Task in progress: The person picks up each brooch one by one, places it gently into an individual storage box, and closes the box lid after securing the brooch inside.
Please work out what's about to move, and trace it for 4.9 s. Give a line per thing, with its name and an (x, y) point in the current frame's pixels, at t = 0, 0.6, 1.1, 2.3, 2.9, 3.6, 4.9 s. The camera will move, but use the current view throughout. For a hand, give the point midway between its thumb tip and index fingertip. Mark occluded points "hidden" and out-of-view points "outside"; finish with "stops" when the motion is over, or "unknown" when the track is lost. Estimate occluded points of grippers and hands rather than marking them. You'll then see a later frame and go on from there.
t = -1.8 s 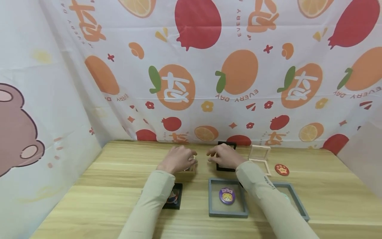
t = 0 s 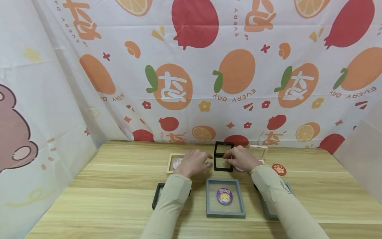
white brooch with red flower: (239, 168) (239, 168) (239, 168) (240, 165) (240, 165) (237, 163) (231, 161)
left hand: (202, 162) (206, 165) (205, 167) (206, 172) stops
right hand: (215, 161) (222, 160) (225, 162) (228, 168) (228, 167) (226, 164) (220, 162)

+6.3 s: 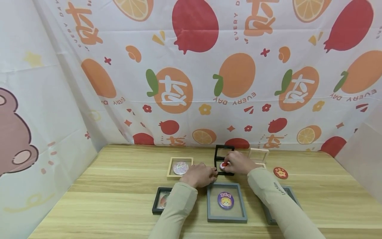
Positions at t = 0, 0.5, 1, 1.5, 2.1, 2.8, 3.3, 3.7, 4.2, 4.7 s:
left hand: (207, 179) (207, 180) (207, 180) (207, 181) (204, 171) (205, 158) (206, 154) (207, 152) (205, 150) (207, 147)
right hand: (215, 168) (212, 168) (214, 169) (214, 169) (218, 166) (226, 160) (226, 155) (225, 154) (224, 153) (222, 151)

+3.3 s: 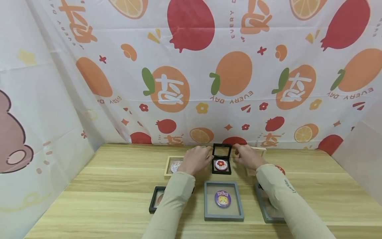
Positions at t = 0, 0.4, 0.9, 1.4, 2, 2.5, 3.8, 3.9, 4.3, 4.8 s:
left hand: (203, 153) (204, 151) (202, 149) (204, 146) (208, 162) (208, 163) (204, 170) stops
right hand: (223, 154) (223, 153) (221, 151) (219, 150) (217, 162) (216, 164) stops

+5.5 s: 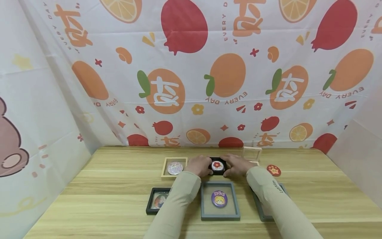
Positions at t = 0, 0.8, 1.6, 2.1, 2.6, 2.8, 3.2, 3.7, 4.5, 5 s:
left hand: (201, 171) (209, 164) (208, 165) (210, 164) (210, 165) (210, 165) (210, 165) (218, 166) (234, 177) (234, 175)
right hand: (212, 166) (220, 161) (234, 163) (242, 165) (247, 165) (249, 166) (257, 167) (258, 169) stops

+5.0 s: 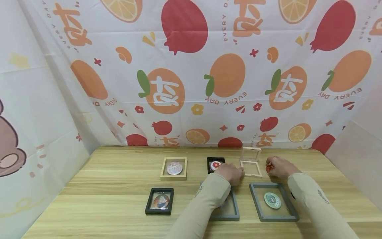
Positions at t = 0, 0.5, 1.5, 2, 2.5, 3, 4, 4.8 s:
red brooch with gold paw print: (271, 168) (268, 165) (263, 165) (260, 166) (257, 167) (254, 167) stops
right hand: (260, 171) (256, 169) (251, 169) (249, 170) (245, 171) (242, 171) (240, 171) (242, 166)

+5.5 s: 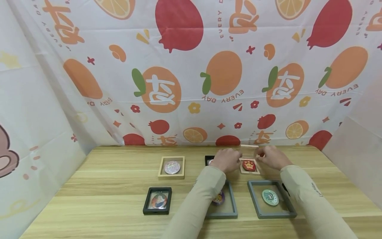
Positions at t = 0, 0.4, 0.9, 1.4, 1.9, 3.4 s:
left hand: (230, 159) (228, 157) (228, 156) (229, 153) (233, 164) (233, 167)
right hand: (247, 159) (250, 155) (249, 150) (247, 151) (246, 162) (243, 171)

